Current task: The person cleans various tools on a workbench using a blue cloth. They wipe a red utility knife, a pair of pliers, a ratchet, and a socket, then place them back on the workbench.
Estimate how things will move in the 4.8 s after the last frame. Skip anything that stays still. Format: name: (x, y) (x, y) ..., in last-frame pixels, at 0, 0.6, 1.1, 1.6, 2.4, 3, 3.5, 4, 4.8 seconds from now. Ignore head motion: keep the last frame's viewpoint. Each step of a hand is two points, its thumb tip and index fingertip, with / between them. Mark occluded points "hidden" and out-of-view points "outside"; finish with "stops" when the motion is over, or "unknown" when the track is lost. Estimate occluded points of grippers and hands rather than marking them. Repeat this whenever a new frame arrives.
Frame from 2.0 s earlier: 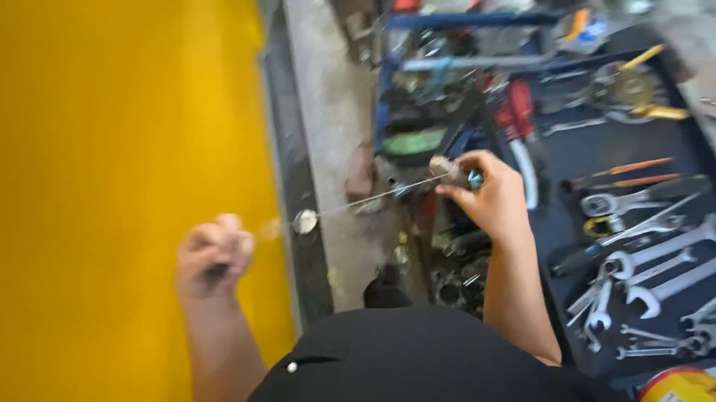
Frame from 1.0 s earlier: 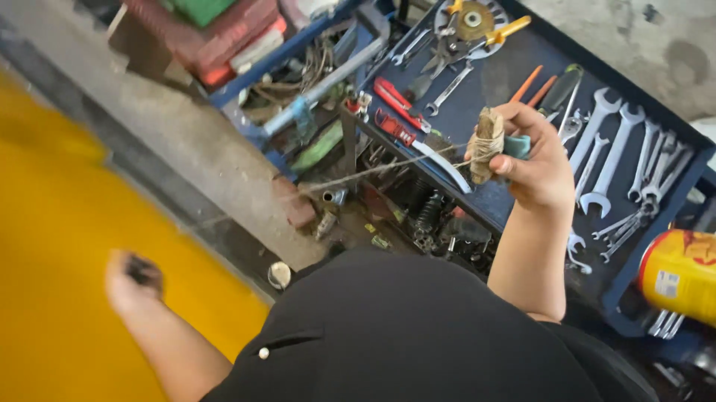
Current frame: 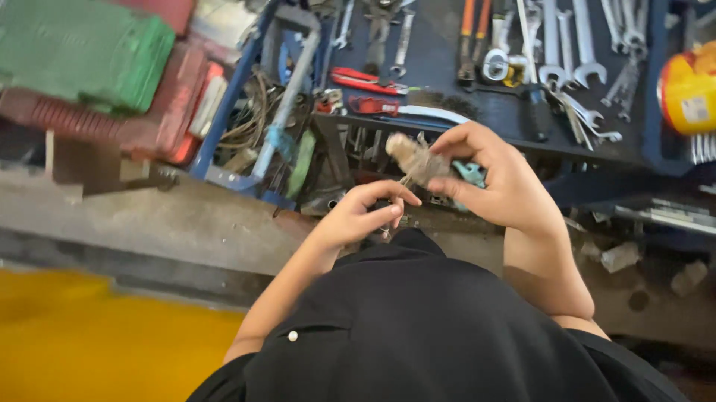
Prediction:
spool of beige twine: (417, 160) (446, 210) (494, 144) (539, 109) (512, 197) (510, 163) (482, 202) (457, 204) (438, 174)
blue cloth: (469, 175) (494, 201) (534, 164) (571, 155) (560, 177) (551, 163) (520, 179) (495, 185) (484, 178)
left hand: (397, 218)/(411, 192) (419, 168)/(419, 161) (457, 194)/(456, 187) (470, 194)/(467, 187) (445, 141)/(444, 139) (460, 161)/(456, 156) (449, 161)/(444, 154) (458, 158)/(449, 148) (410, 156)/(443, 149)
right hand: (435, 185)/(438, 149) (464, 213)/(454, 188) (511, 156)/(507, 138) (549, 136)/(557, 119) (533, 187)/(524, 170) (522, 168)/(531, 150) (499, 187)/(492, 173) (470, 200)/(468, 186) (455, 178)/(464, 169)

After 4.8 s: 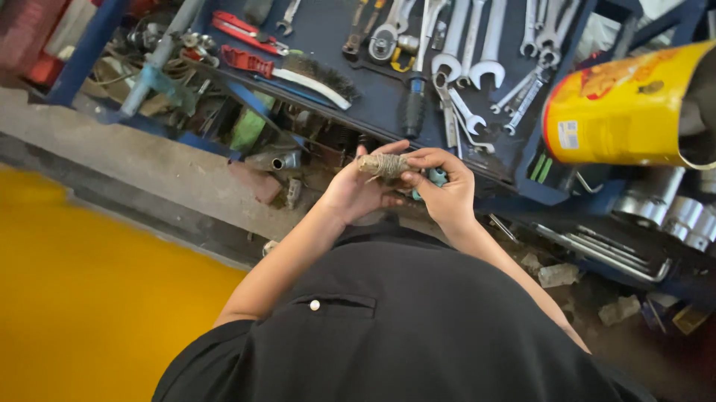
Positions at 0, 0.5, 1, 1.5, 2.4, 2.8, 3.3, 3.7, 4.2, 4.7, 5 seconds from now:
spool of beige twine: (385, 166) (334, 127) (331, 99) (323, 99) (302, 96) stops
blue cloth: (433, 179) (378, 147) (353, 118) (350, 119) (317, 153) (296, 218) (306, 237) (304, 231) stops
black tape roll: hidden (308, 143) (309, 100) (305, 101) (296, 104) stops
left hand: (362, 144)/(402, 144) (336, 148)/(322, 122) (317, 124)/(307, 85) (318, 130)/(308, 94) (275, 157)/(276, 129) (295, 202)/(309, 207) (307, 226)/(317, 228) (305, 222)/(315, 223) stops
right hand: (406, 175)/(413, 167) (347, 143)/(367, 134) (340, 121)/(347, 96) (334, 124)/(340, 86) (311, 163)/(308, 139) (317, 128)/(310, 118) (294, 114)/(288, 110) (293, 119)/(289, 116) (294, 121)/(292, 115) (287, 107)/(282, 99) (287, 104)/(272, 100)

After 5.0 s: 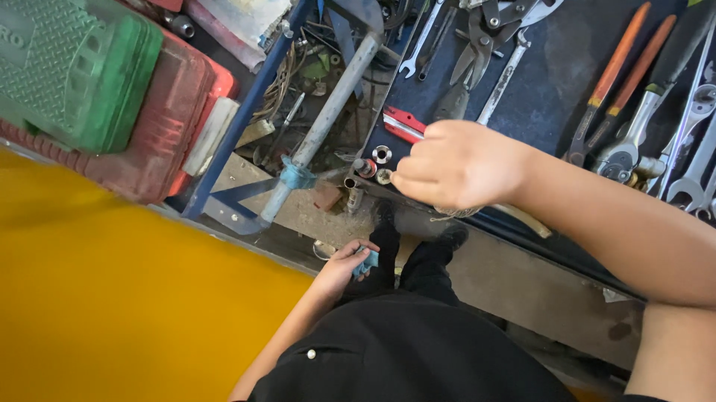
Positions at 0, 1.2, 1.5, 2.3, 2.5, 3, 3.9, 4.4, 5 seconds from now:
blue cloth: (366, 262) (364, 259) (364, 258) (365, 258) (370, 260) (413, 255) (554, 283) (596, 283) (604, 282)
left hand: (368, 251)/(377, 251) (366, 247)/(374, 247) (366, 247)/(374, 246) (366, 247)/(375, 247) (372, 248)/(380, 248) (409, 263)/(433, 242) (549, 292)/(541, 271) (354, 111)/(378, 107) (385, 137)/(404, 112)
right hand: (418, 183)/(401, 177) (429, 160)/(405, 151) (408, 159)/(387, 147) (399, 161)/(387, 149) (468, 140)/(466, 130) (468, 277)/(470, 264) (544, 299)/(563, 280) (597, 283)/(609, 276) (604, 281)/(616, 273)

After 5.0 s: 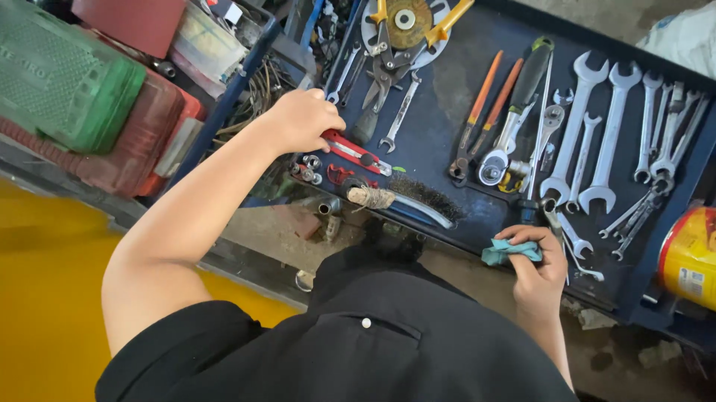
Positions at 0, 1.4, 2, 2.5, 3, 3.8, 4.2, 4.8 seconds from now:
blue cloth: (510, 252) (514, 250) (514, 248) (513, 248) (515, 248) (518, 238) (478, 258) (542, 274)
left hand: (323, 153)/(337, 132) (319, 156)/(332, 142) (318, 154)/(330, 139) (317, 151)/(330, 137) (324, 135)/(337, 122) (395, 233)/(406, 216) (479, 260)/(487, 236) (513, 252)/(516, 251)
right hand: (512, 253)/(515, 242) (516, 250)/(519, 239) (517, 250)/(519, 238) (516, 249)/(519, 237) (518, 248)/(520, 236) (522, 234)/(523, 226) (491, 249)/(490, 239) (585, 299)/(583, 284)

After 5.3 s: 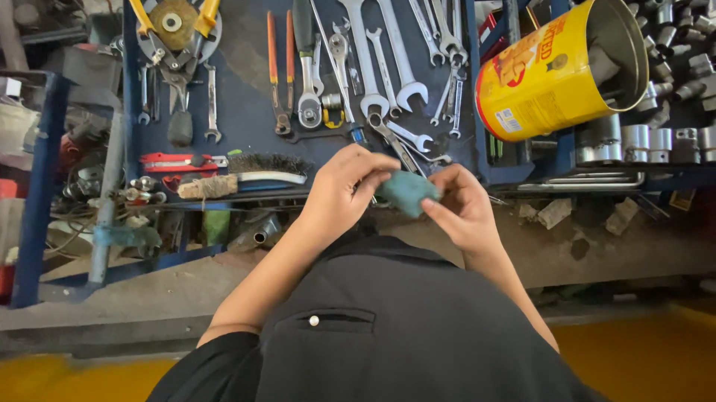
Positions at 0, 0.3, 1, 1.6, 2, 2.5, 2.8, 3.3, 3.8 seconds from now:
blue cloth: (407, 192) (388, 204) (404, 216) (405, 211) (464, 161) (440, 170) (442, 169) (440, 161) (377, 179)
long screwdriver with black and blue handle: (358, 135) (358, 135) (358, 135) (358, 135) (358, 135) (358, 135) (358, 135) (352, 170) (370, 131)
left hand: (384, 178)/(390, 166) (375, 188)/(381, 181) (398, 190)/(399, 182) (403, 175)/(403, 154) (325, 135)/(316, 132) (314, 91)/(307, 90) (328, 78)/(310, 81) (330, 71)/(326, 70) (367, 136)/(354, 122)
right hand: (424, 204)/(437, 194) (408, 224)/(412, 207) (412, 220)/(407, 206) (422, 213)/(409, 204) (483, 165)/(477, 140) (468, 171)/(458, 147) (468, 168)/(459, 147) (460, 164)/(449, 142) (389, 186)/(378, 187)

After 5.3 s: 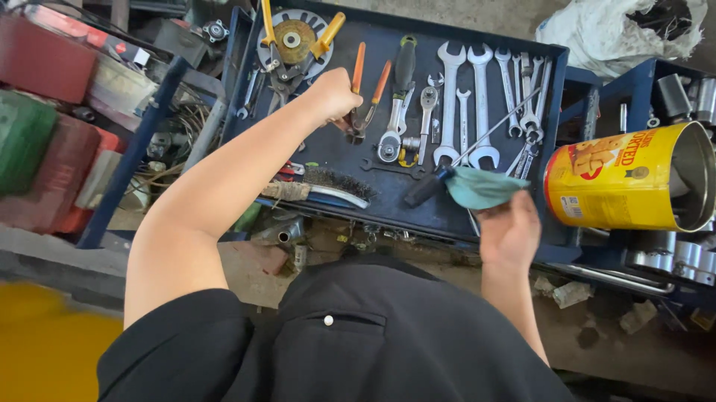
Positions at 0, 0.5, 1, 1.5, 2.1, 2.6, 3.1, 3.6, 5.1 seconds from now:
blue cloth: (483, 188) (484, 181) hidden hidden (487, 218) (473, 216) (477, 245) (481, 259) (447, 261)
orange-handled pliers: (365, 98) (391, 113) (413, 179) (450, 184) (420, 164) (389, 180) (384, 194) (381, 186) (387, 195)
left hand: (356, 102)/(351, 102) (377, 131)/(375, 121) (402, 203)/(396, 181) (433, 208)/(433, 185) (421, 189)/(409, 175) (400, 207)/(381, 194) (396, 216)/(378, 200) (389, 208)/(372, 196) (438, 260)/(444, 228)
right hand: (521, 193)/(511, 183) (522, 188)/(502, 161) (420, 227)/(428, 207) (449, 217)/(431, 204) (499, 236)/(498, 210) (485, 230)/(496, 225) (479, 249)/(494, 249) (481, 253)/(490, 232) (457, 253)/(461, 229)

